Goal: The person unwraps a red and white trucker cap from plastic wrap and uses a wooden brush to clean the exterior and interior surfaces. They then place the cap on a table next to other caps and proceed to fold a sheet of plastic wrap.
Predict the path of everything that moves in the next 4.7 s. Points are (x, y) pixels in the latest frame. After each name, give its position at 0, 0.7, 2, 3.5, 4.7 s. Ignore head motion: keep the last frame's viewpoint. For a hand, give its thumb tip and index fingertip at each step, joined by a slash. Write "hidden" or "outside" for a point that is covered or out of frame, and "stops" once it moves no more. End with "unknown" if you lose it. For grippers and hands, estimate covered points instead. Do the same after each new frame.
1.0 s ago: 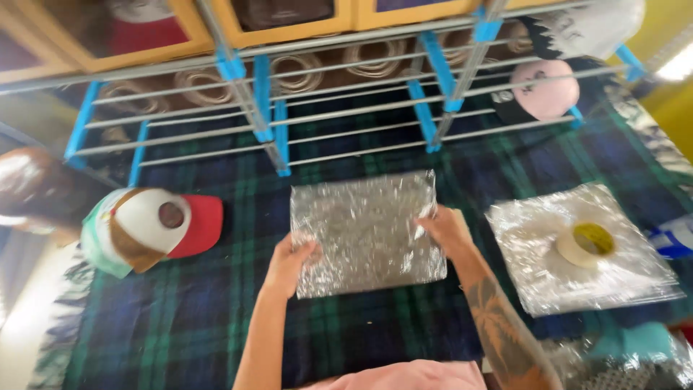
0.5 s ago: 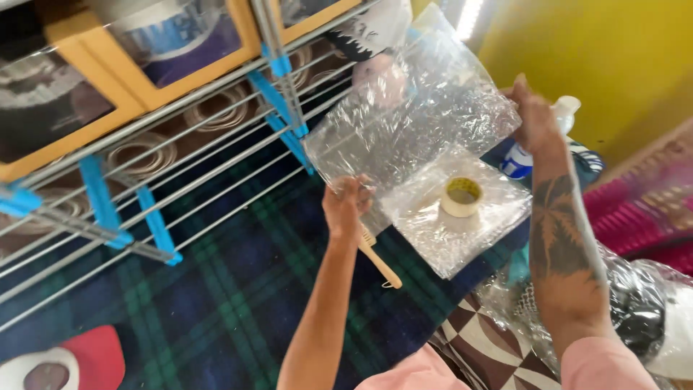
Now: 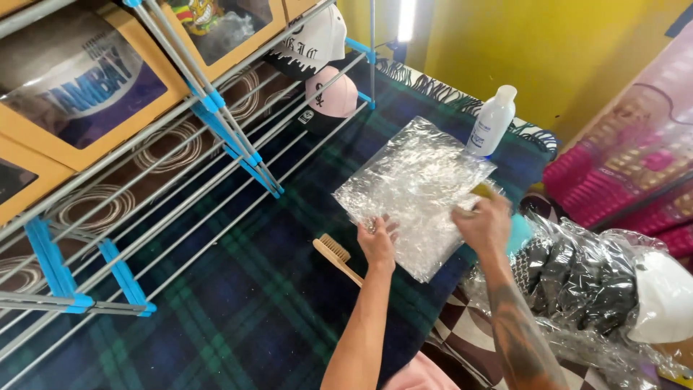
folded clear plastic sheet: (414, 195) (420, 203) (415, 214) stops
roll of masking tape: (486, 195) (421, 194) (427, 201) stops
white cap with brown brim: (662, 301) (662, 301) (662, 301) (588, 190) (243, 344)
clear plastic cap bag: (657, 298) (657, 298) (657, 298) (592, 190) (257, 342)
left hand: (380, 216)/(372, 216) (406, 225)/(389, 201) (638, 248)/(623, 219) (571, 194)/(566, 189) outside/(236, 384)
right hand: (453, 211)/(471, 208) (409, 216)/(439, 177) outside (625, 220)/(622, 217) (337, 329)/(341, 316)

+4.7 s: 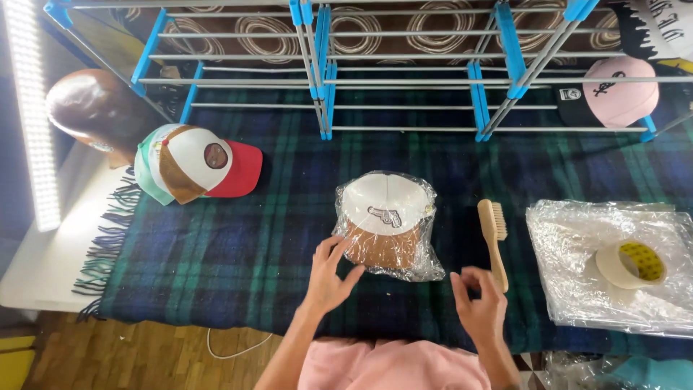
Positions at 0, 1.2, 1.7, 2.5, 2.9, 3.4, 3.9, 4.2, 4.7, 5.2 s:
white cap with brown brim: (384, 219) (382, 209) (382, 204) (385, 218) (383, 214) (385, 184) (389, 183) (387, 185) (394, 188) (392, 238)
clear plastic cap bag: (387, 226) (383, 217) (389, 228) (395, 255) (394, 252) (394, 236) (395, 240) (393, 234) (403, 244) (393, 208)
left hand: (359, 259)/(351, 238) (359, 233)/(353, 220) (343, 248)/(348, 259) (355, 298)/(354, 311) (367, 320)/(370, 319) (345, 315)/(346, 308) (383, 323)/(388, 315) (412, 318)/(417, 307) (393, 143)/(386, 144) (358, 105)/(358, 104)
right hand: (449, 278)/(457, 272) (426, 245)/(423, 250) (416, 257)/(421, 265) (451, 305)/(471, 289) (373, 265)/(398, 240) (377, 230)/(400, 210) (392, 292)/(400, 264) (391, 229)/(392, 224) (401, 217)/(395, 224) (422, 288)/(427, 303)

